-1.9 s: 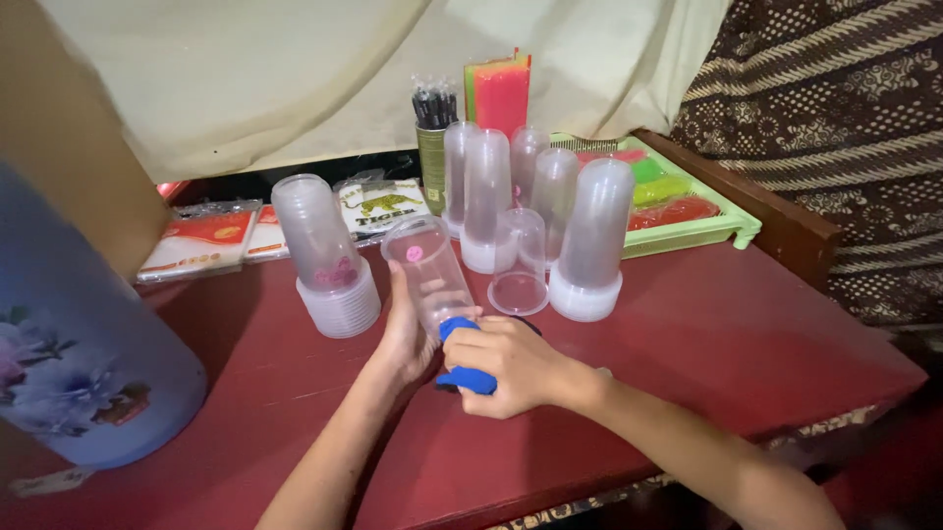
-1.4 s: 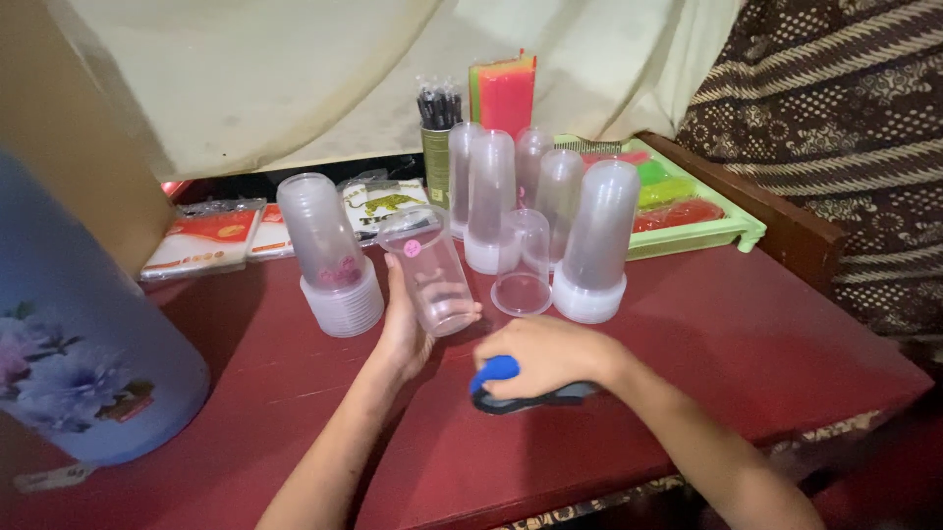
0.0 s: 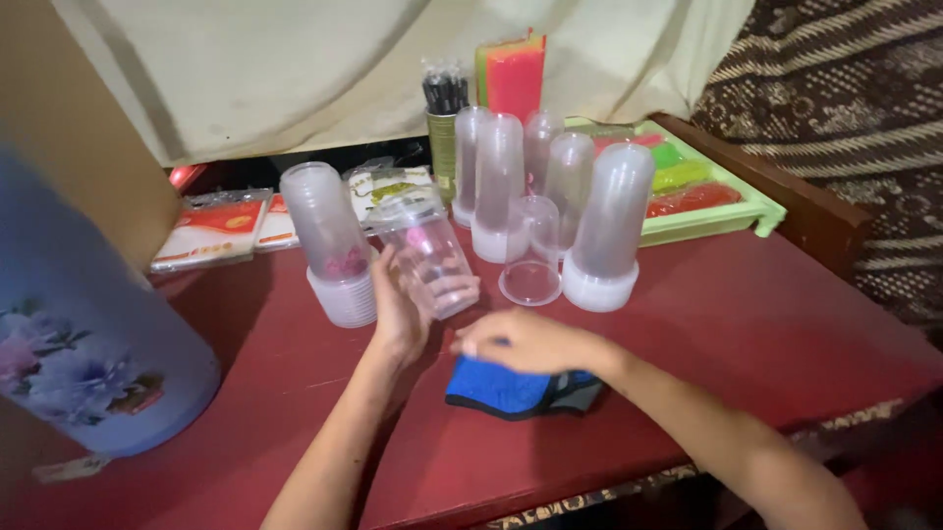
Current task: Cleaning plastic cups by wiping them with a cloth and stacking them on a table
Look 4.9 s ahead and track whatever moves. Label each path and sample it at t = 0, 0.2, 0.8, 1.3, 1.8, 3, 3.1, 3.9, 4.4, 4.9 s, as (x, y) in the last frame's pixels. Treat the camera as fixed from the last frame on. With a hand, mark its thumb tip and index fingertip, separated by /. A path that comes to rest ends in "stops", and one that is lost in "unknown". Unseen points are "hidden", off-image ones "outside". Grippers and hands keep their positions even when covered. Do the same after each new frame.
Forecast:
clear plastic cup with pink sticker: (430, 258) (451, 260) (467, 262) (468, 261) (479, 276) (478, 270) (479, 268) (484, 244) (482, 259) (497, 271)
left hand: (388, 244)/(425, 249) (426, 245)/(434, 242) (426, 250)/(448, 241) (432, 249)/(453, 242) (480, 286)/(450, 244) (465, 271)/(452, 237) (468, 272)/(453, 234) (478, 285)/(451, 224) (452, 262)/(448, 231) (456, 268)/(469, 242)
right hand: (464, 353)/(456, 353) (494, 273)/(482, 263) (490, 275)/(479, 263) (490, 271)/(496, 250) (499, 265)/(480, 275) (515, 251)/(491, 253) (515, 248)/(490, 247) (520, 246)/(500, 226) (520, 247)/(493, 235) (524, 241)/(486, 255)

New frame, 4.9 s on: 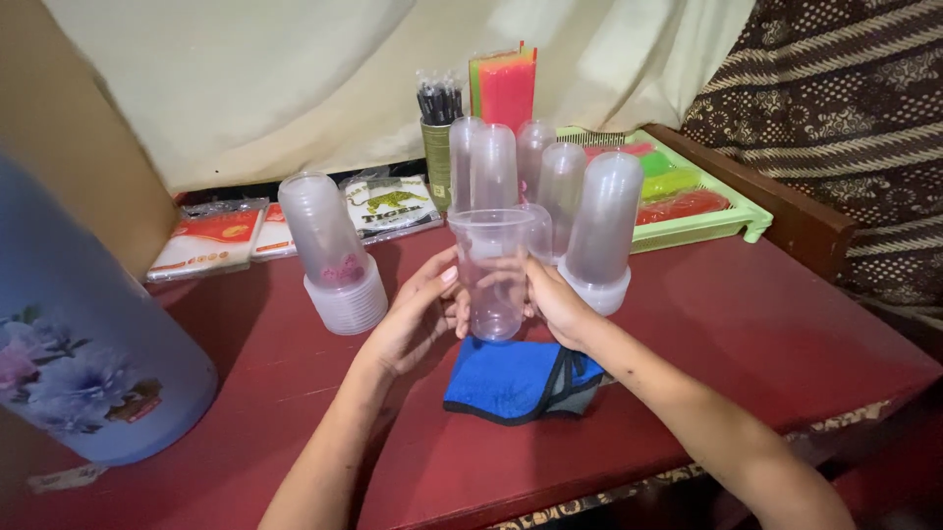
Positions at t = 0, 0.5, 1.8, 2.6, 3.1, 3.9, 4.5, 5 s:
clear plastic cup with pink sticker: (492, 274) (494, 275) (450, 278) (464, 279) (464, 279) (465, 279) (456, 284) (474, 235)
left hand: (452, 271)/(465, 246) (459, 276)/(470, 251) (428, 249)/(449, 243) (446, 262)/(442, 234) (446, 263)/(443, 233) (451, 264)/(446, 235) (433, 249)/(451, 240) (465, 290)/(451, 260)
right hand: (518, 244)/(481, 259) (517, 246)/(482, 265) (496, 279)/(481, 245) (488, 285)/(476, 246) (485, 290)/(475, 246) (486, 286)/(476, 243) (496, 271)/(478, 240) (491, 276)/(503, 234)

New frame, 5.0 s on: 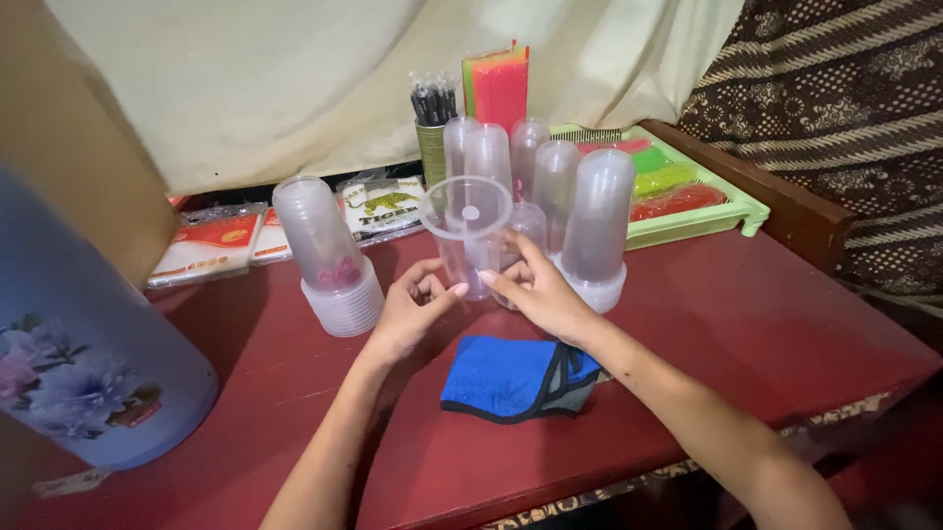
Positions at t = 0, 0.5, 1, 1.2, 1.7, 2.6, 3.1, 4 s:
clear plastic cup with pink sticker: (469, 236) (470, 243) (470, 243) (471, 243) (471, 243) (478, 235) (490, 226) (426, 280)
left hand: (462, 290)/(447, 261) (464, 291)/(454, 275) (464, 290)/(454, 273) (465, 290)/(455, 273) (466, 288)/(455, 272) (451, 275)/(449, 264) (444, 260)/(451, 257) (400, 251)/(422, 248)
right hand: (486, 276)/(498, 233) (490, 269)/(498, 234) (489, 270)/(496, 235) (489, 271)/(499, 236) (489, 270)/(499, 235) (498, 256)/(494, 230) (515, 240)/(496, 225) (473, 295)/(469, 241)

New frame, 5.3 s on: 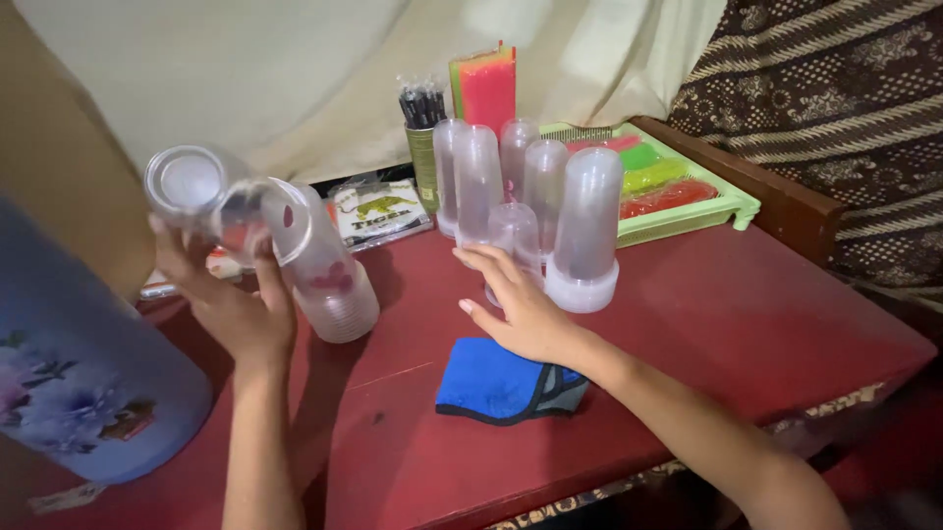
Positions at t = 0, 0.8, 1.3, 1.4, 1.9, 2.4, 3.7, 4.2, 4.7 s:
clear plastic cup with pink sticker: (225, 203) (283, 199) (300, 225) (298, 235) stops
clear plastic cup with pink sticker: (513, 247) (513, 247) (513, 247) (513, 247) (513, 247) (501, 263) (395, 269) (402, 288) (445, 313)
blue and gray cloth: (508, 381) (508, 381) (508, 381) (508, 381) (508, 381) (508, 381) (487, 390) (481, 341) (460, 315)
left hand: (261, 234)/(156, 222) (274, 216)/(221, 184) (281, 225)/(213, 194) (281, 224)/(213, 194) (305, 235)/(212, 202) (498, 321)/(454, 254) (357, 248)/(332, 241) (392, 253)/(389, 247) (422, 274)/(431, 272)
right hand: (465, 303)/(454, 252) (462, 318)/(450, 266) (462, 315)/(451, 263) (462, 314)/(451, 263) (464, 302)/(458, 254) (483, 283)/(492, 233) (482, 433)/(455, 354) (494, 349)/(451, 317) (479, 325)/(442, 298)

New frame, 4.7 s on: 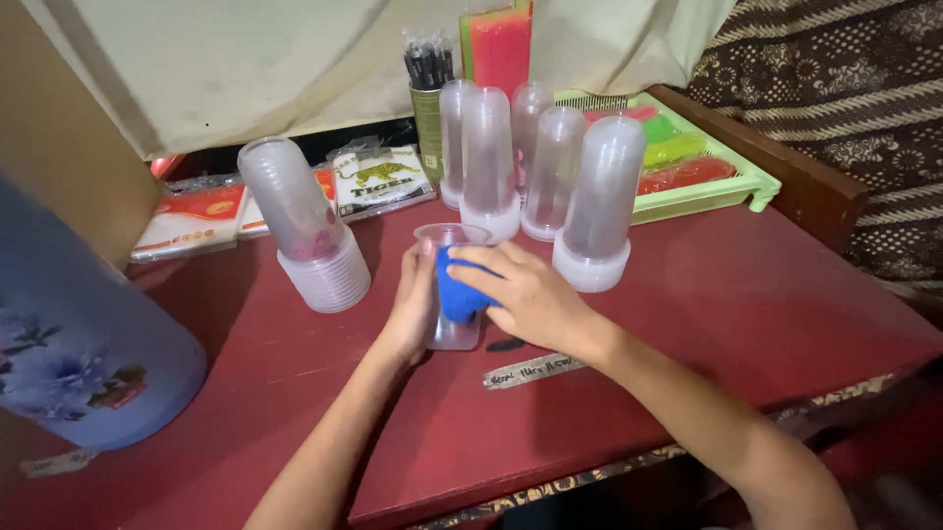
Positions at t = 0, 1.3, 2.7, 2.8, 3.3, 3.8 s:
clear plastic cup with pink sticker: (451, 287) (415, 269) (420, 277) (418, 281) (425, 285) (424, 297)
blue and gray cloth: (466, 289) (475, 307) (457, 330) (456, 318) (458, 312) (471, 280)
left hand: (427, 244)/(435, 242) (409, 227)/(423, 247) (389, 242)/(428, 254) (401, 242)/(432, 250) (395, 238)/(434, 252) (426, 263)/(431, 259)
right hand: (485, 300)/(448, 270) (459, 312)/(440, 285) (472, 341)/(432, 333) (477, 333)/(438, 318) (467, 329)/(433, 303) (484, 305)/(455, 263)

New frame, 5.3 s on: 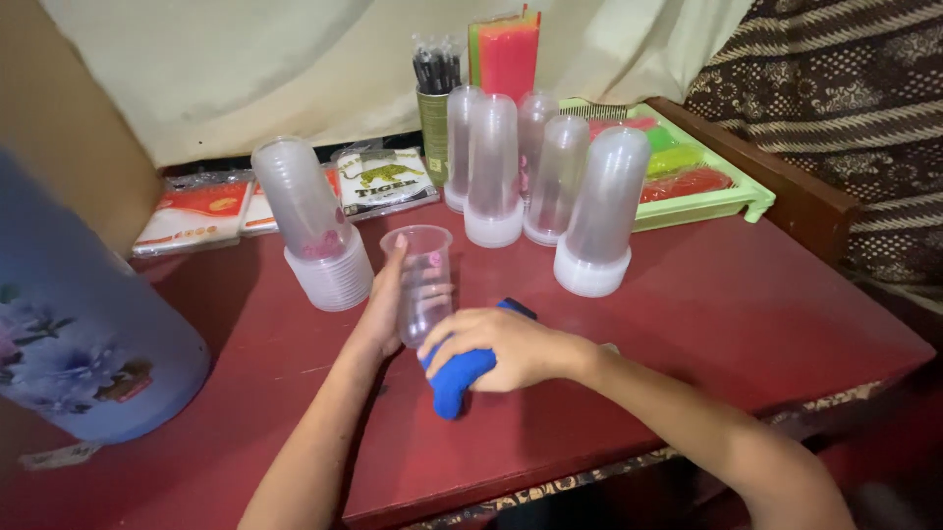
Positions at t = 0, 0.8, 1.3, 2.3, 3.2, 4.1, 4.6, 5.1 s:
clear plastic cup with pink sticker: (421, 286) (448, 308) (449, 298) (433, 284) (445, 282) (445, 271) (441, 275) (458, 288)
blue and gray cloth: (463, 368) (518, 266) (498, 281) (482, 267) (475, 283) (460, 312) (465, 288) (499, 260)
left hand: (405, 235)/(427, 259) (420, 241)/(479, 284) (413, 238)/(459, 262) (387, 232)/(453, 251) (442, 257)/(451, 254) (436, 254)/(439, 234) (441, 251)/(434, 235) (471, 252)/(458, 235)
right hand: (461, 387)/(427, 378) (507, 253)/(509, 216) (494, 261)/(488, 218) (487, 297)/(461, 264) (482, 318)/(449, 287) (473, 344)/(433, 322) (475, 322)/(443, 291) (504, 251)/(493, 214)

